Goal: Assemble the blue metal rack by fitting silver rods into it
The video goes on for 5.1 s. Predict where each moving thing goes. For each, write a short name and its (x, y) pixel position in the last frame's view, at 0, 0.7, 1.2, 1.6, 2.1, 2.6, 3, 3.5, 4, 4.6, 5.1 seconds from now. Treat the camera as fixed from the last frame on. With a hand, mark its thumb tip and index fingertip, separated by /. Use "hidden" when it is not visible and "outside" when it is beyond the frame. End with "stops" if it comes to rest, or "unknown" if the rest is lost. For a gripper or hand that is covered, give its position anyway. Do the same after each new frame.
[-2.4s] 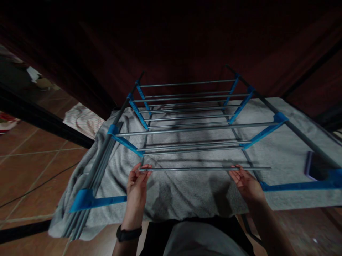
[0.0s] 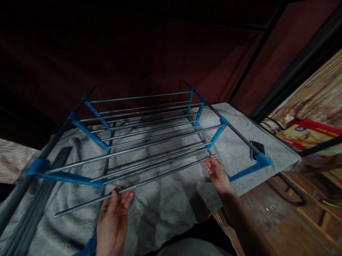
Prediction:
silver metal rod: (156, 178) (158, 172) (157, 172) (166, 172) (170, 175) (177, 172) (177, 173) (176, 172) (144, 182) (113, 191) (89, 192)
left hand: (117, 191)/(116, 195) (126, 188)/(125, 190) (127, 186)/(127, 188) (118, 189)/(116, 189) (102, 193)/(94, 190) (127, 191)/(125, 182) (131, 194)/(128, 180) (128, 191)/(109, 181) (129, 189)/(124, 176) (147, 186)/(145, 177) (124, 187)/(120, 176)
right hand: (211, 157)/(213, 160) (211, 143)/(213, 145) (210, 143)/(213, 143) unknown

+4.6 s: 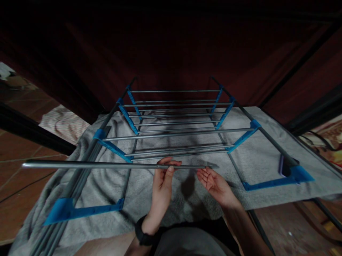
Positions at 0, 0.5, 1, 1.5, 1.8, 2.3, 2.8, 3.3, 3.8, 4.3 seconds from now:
silver metal rod: (143, 166) (128, 161) (119, 156) (113, 150) (107, 137) (107, 137) (107, 129) (113, 116) (140, 95) (160, 95)
left hand: (172, 167)/(170, 160) (156, 162)/(153, 153) (152, 161)/(148, 151) (169, 164)/(161, 151) (174, 167)/(167, 156) (177, 171)/(172, 162) (178, 173)/(174, 164) (175, 172)/(171, 161) (171, 173)/(171, 164) (170, 173)/(172, 167)
right hand: (205, 170)/(206, 169) (207, 171)/(207, 168) (207, 173)/(208, 168) (199, 178)/(199, 174) (194, 181)/(193, 178) (190, 183)/(191, 180) (188, 185)/(188, 182) (188, 185)/(187, 182) (193, 183)/(192, 180) (194, 182)/(193, 179)

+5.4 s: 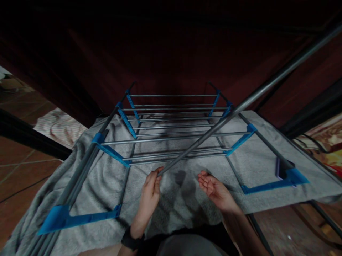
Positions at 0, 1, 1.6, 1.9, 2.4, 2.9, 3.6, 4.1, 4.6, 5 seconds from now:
silver metal rod: (227, 119) (189, 171) (188, 173) (191, 172) (195, 173) (193, 173) (194, 174) (192, 174) (190, 172) (187, 172)
left hand: (159, 179)/(163, 171) (145, 191)/(156, 177) (149, 186)/(156, 178) (148, 185)/(154, 179) (140, 188)/(146, 179) (141, 188)/(147, 178) (142, 187)/(148, 178) (141, 185)/(146, 177) (140, 179)/(137, 175) (139, 178)/(137, 177)
right hand: (205, 178)/(204, 174) (220, 166)/(220, 162) (219, 167)/(220, 166) (220, 167)/(222, 168) (223, 167)/(224, 170) (223, 170)/(223, 171) (223, 171)/(223, 172) (220, 171)/(221, 172) (219, 170)/(219, 170) (216, 169)/(216, 170)

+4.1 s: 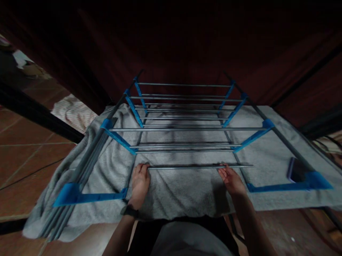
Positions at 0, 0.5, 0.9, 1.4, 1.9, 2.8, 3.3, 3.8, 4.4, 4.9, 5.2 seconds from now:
silver metal rod: (197, 167) (195, 165) (191, 164) (188, 165) (189, 165) (189, 165) (189, 165) (189, 166) (188, 166) (187, 164) (188, 160)
left hand: (146, 172)/(150, 166) (145, 166)/(142, 163) (145, 166)/(143, 165) (146, 165)/(144, 166) (150, 166)/(147, 168) (152, 167)/(149, 165) (151, 168)/(148, 168) (152, 167)/(149, 167) (152, 168)/(150, 166) (148, 168)/(147, 167) (148, 166)/(146, 166)
right hand: (226, 166)/(227, 167) (225, 165)/(224, 166) (222, 164)/(221, 165) (222, 164)/(222, 165) (222, 163)/(223, 168) (220, 163)/(223, 168) (220, 163)/(223, 168) (220, 164)/(222, 169) (221, 163)/(222, 167) (224, 160)/(225, 162) (226, 154)/(226, 157)

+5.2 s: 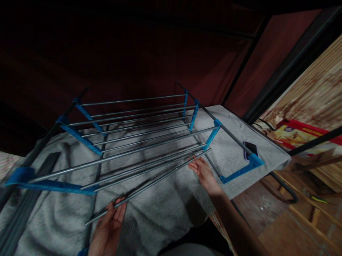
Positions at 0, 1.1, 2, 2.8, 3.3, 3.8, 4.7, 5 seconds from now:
silver metal rod: (161, 178) (163, 170) (156, 168) (153, 158) (152, 159) (152, 160) (148, 161) (148, 161)
left hand: (115, 204)/(113, 204) (115, 200)/(114, 199) (106, 191)/(101, 201) (90, 178)/(90, 182) (89, 174)/(87, 176) (89, 173)/(76, 177) (92, 179)/(78, 177) (87, 187)/(76, 189)
right hand: (195, 158)/(197, 161) (193, 148)/(195, 150) (194, 147)/(196, 149) (194, 145)/(196, 146) (194, 145)/(197, 147) (192, 148)/(191, 149) (137, 173)/(123, 166) (139, 169)/(124, 167)

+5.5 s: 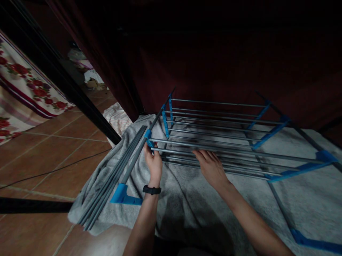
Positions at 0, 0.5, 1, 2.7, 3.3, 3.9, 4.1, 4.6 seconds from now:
right hand: (202, 161)/(191, 153) (177, 157)/(170, 151) (170, 155)/(160, 148) (153, 152)/(154, 147) (153, 150)/(155, 148) (154, 150)/(155, 150) (155, 151)/(154, 149) (160, 152)/(156, 148)

